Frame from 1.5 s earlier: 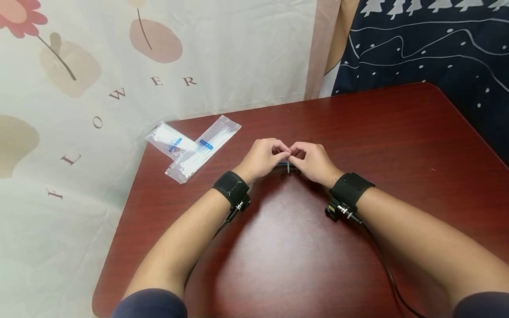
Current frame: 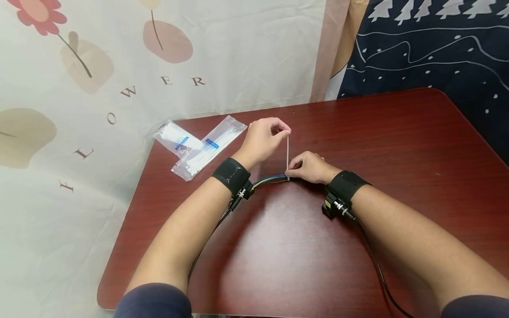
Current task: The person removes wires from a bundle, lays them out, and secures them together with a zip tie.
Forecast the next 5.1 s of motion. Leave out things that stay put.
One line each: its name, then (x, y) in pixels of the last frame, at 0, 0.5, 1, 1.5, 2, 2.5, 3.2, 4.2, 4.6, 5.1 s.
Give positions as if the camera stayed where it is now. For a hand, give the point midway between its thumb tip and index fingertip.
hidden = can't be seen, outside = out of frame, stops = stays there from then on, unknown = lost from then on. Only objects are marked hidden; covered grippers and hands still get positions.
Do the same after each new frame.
white zip tie: (288, 158) (287, 152) (289, 152) (291, 159) (287, 174) (291, 171) (290, 172) (298, 178) (299, 176) (300, 174)
left hand: (292, 131) (291, 124) (295, 125) (290, 170) (285, 182) (284, 182) (284, 180) (282, 178) stops

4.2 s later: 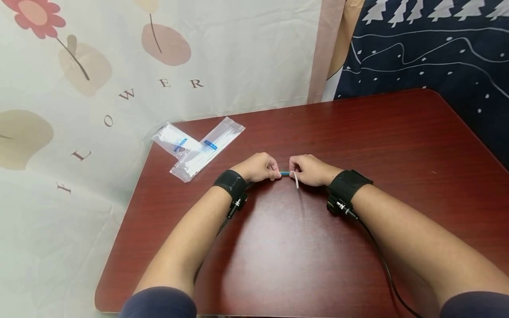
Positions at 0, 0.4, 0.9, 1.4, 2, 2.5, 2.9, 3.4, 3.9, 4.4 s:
white zip tie: (296, 178) (297, 175) (298, 174) (299, 176) (303, 178) (305, 182) (307, 178) (306, 176) (304, 178) (297, 176)
bundle of colored wires: (285, 174) (286, 173) (286, 172) (290, 173) (303, 175) (303, 174) (304, 173) (303, 172) stops
left hand: (280, 178) (280, 177) (280, 177) (279, 178) (297, 176) (304, 174) (306, 175) (304, 173) (306, 172) (296, 170)
right hand: (293, 174) (296, 173) (296, 172) (307, 176) (317, 178) (307, 176) stops

